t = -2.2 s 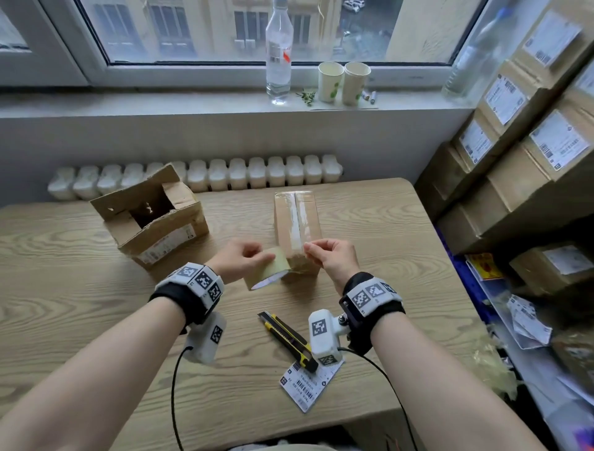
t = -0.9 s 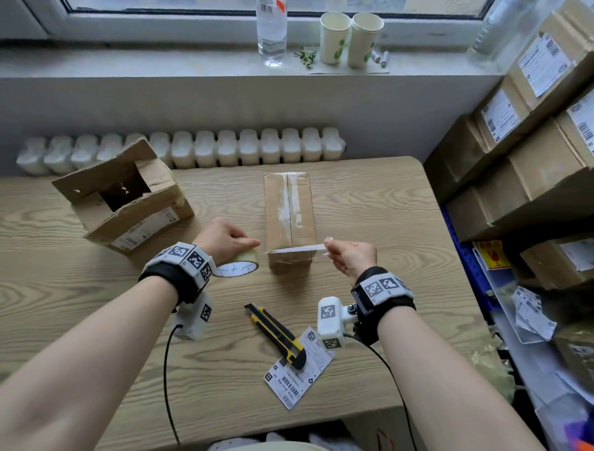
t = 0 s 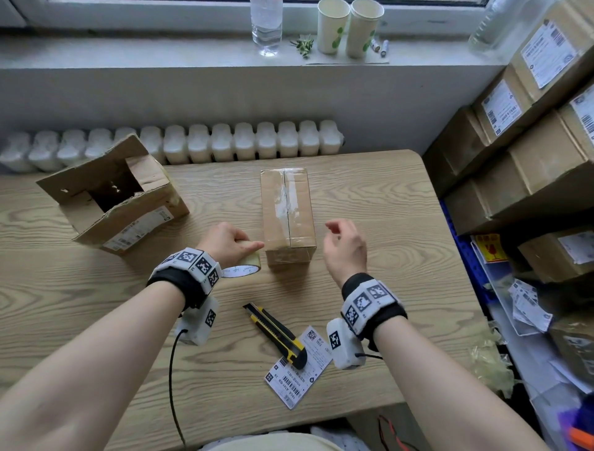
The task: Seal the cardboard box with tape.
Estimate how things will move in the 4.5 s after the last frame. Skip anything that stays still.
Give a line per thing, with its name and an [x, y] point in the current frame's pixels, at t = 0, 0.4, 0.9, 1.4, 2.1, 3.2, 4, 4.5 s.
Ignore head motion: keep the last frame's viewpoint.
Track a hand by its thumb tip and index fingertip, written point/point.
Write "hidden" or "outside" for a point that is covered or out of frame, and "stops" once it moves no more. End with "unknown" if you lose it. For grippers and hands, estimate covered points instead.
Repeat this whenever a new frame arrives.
roll of clear tape: [241, 265] [239, 264] [224, 265] [231, 264] [230, 268] [236, 277] [242, 285] [233, 300]
black and yellow utility knife: [277, 335] [277, 335] [277, 335] [267, 326] [275, 301] [259, 279] [277, 296] [274, 305]
left hand: [262, 242]/[251, 253] [246, 252]/[241, 260] [249, 258]/[241, 245] [248, 258]/[243, 249] [245, 259]/[241, 252] [245, 253]/[242, 256] [246, 261]/[246, 261] [240, 271]/[237, 273]
right hand: [328, 234]/[325, 223] [279, 272]/[270, 238] [282, 269]/[269, 236] [261, 331]/[273, 307] [273, 311]/[284, 302] [273, 307]/[270, 279] [291, 317]/[287, 298] [280, 322]/[279, 307]

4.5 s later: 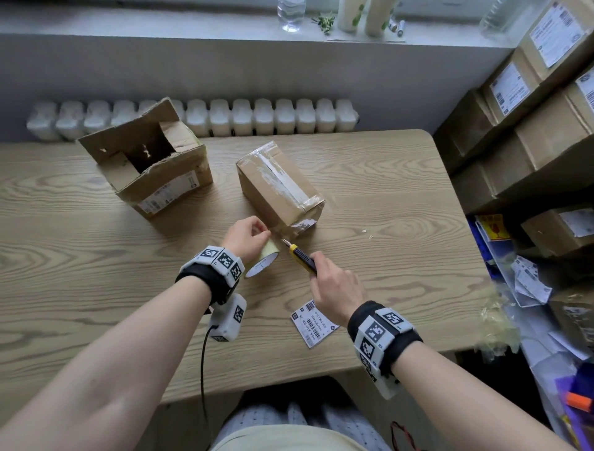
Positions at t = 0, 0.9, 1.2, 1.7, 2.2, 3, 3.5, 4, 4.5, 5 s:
roll of clear tape: [263, 258] [254, 264] [247, 273] [242, 281] [239, 276] [230, 275] [222, 277] [228, 282] stops
black and yellow utility knife: [304, 259] [295, 257] [287, 266] [284, 274] hidden hidden hidden [298, 280] stops
left hand: [269, 231]/[266, 233] [256, 245]/[259, 244] [251, 262]/[251, 255] [248, 273]/[244, 262] [247, 269]/[243, 256] [233, 282]/[231, 271] [243, 291]/[238, 285] [263, 275]/[255, 278] [284, 238]/[281, 226] [284, 246]/[278, 220]
right hand: [311, 273]/[309, 261] [305, 268]/[302, 259] [300, 277]/[297, 255] [296, 289]/[290, 266] [252, 250]/[254, 253] [238, 272]/[246, 267] [265, 275]/[267, 266] [301, 265]/[304, 259] [342, 226]/[335, 211] [332, 237]/[317, 206]

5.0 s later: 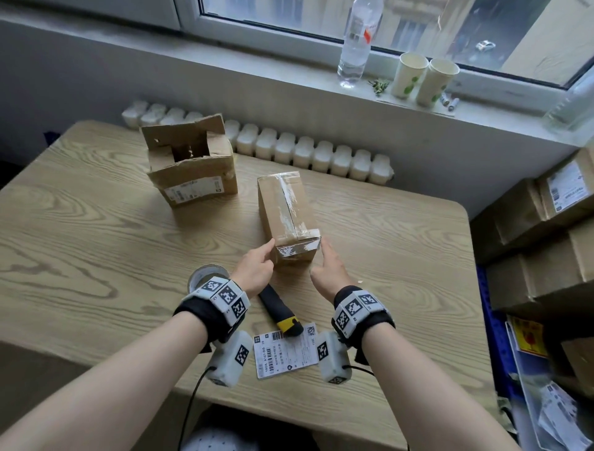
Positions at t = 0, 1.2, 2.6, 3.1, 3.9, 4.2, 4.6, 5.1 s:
small closed cardboard box: [288, 217] [292, 210] [291, 209] [291, 209] [291, 208] [291, 206] stops
left hand: [266, 263]/[272, 239] [266, 237]/[267, 225] [270, 239]/[269, 236] [274, 239]/[267, 235] [272, 239]/[266, 237] [272, 239]/[264, 233] [269, 238]/[265, 232] [272, 240]/[280, 222]
right hand: [315, 271]/[312, 238] [326, 247]/[324, 233] [317, 241]/[310, 237] [307, 240]/[313, 238] [304, 241]/[312, 235] [291, 241]/[309, 228] [305, 241]/[311, 232] [283, 244]/[284, 216]

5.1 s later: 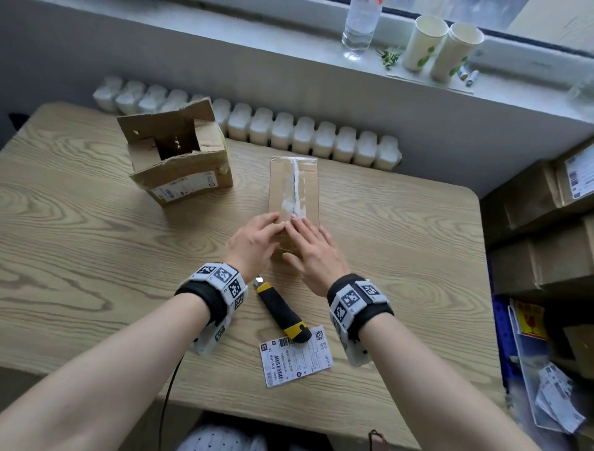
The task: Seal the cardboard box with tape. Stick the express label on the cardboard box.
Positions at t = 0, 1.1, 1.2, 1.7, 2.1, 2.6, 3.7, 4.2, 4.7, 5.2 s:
small closed cardboard box: [293, 203] [288, 204] [283, 203] [269, 200] [300, 209] [321, 229] stops
white printed express label: [296, 356] [296, 356] [296, 356] [296, 356] [296, 356] [296, 356] [296, 356] [301, 366] [301, 379] [305, 383]
left hand: [276, 245]/[283, 224] [282, 223]/[265, 194] [287, 223]/[261, 194] [277, 221]/[242, 198] [280, 224]/[274, 212] [288, 250]/[291, 230] [272, 338]/[278, 328] [268, 394]/[285, 364] [273, 385]/[285, 354] [281, 370]/[281, 360]
right hand: [288, 250]/[288, 218] [310, 223]/[309, 216] [305, 226]/[306, 215] [302, 236]/[310, 228] [320, 252]/[326, 236] [340, 270]/[347, 250] [332, 351]/[325, 336] [325, 359]/[328, 335] [321, 378]/[320, 360] [325, 375]/[320, 375]

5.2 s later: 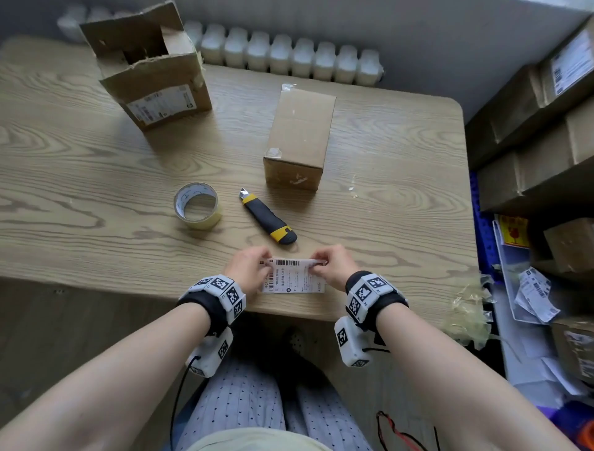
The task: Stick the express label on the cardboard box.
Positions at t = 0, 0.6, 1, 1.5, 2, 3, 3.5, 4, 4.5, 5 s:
white printed express label: [293, 276] [301, 183] [285, 151] [264, 159] [263, 152] [264, 162] [303, 149] [316, 136] [303, 116] [306, 116]
translucent white label backing paper: hidden hidden hidden hidden hidden [267, 162] [262, 170] [256, 200] [269, 203] [269, 203]
left hand: [270, 267]/[270, 259] [280, 180]/[272, 168] [266, 134]/[269, 137] [252, 138]/[253, 142] [255, 128]/[257, 131] [254, 139]/[251, 141] [227, 156]/[225, 156] [230, 156]/[229, 164] [281, 128]/[280, 124] [284, 142]/[285, 125]
right hand: [311, 269]/[307, 268] [322, 189]/[323, 185] [301, 148]/[304, 144] [288, 128]/[296, 121] [288, 124]/[294, 122] [279, 149]/[284, 140] [320, 136]/[328, 131] [340, 119]/[353, 111] [324, 94]/[337, 82] [311, 140]/[316, 136]

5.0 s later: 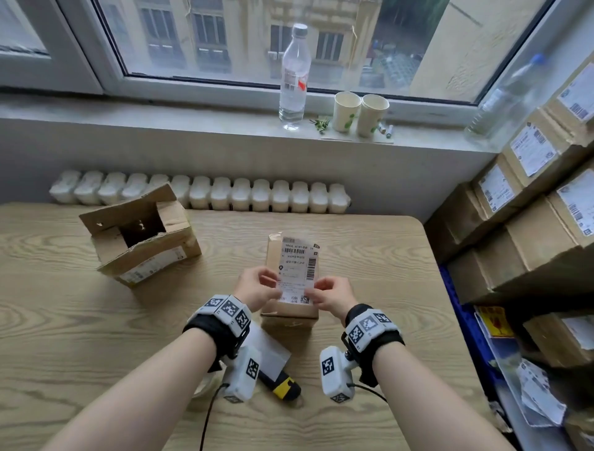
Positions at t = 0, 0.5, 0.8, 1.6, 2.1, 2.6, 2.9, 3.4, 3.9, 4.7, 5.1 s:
small closed cardboard box: [291, 281] [291, 281] [291, 281] [291, 281] [291, 281] [291, 281] [291, 281] [299, 273] [301, 273] [298, 270] [296, 273]
left hand: [279, 296]/[279, 283] [280, 295]/[272, 273] [279, 296]/[271, 274] [275, 293]/[271, 281] [271, 305]/[275, 285] [284, 310]/[289, 289] [285, 287]/[287, 267] [289, 270]/[287, 242] [292, 275]/[284, 241] [298, 305]/[297, 270] [271, 331]/[282, 301]
right hand: [304, 292]/[309, 289] [303, 291]/[315, 283] [300, 292]/[312, 284] [309, 286]/[316, 275] [283, 331]/[289, 313] [296, 323]/[303, 293] [302, 297]/[305, 272] [299, 264]/[303, 243] [308, 256]/[309, 238] [301, 272]/[295, 252] [308, 306]/[300, 281]

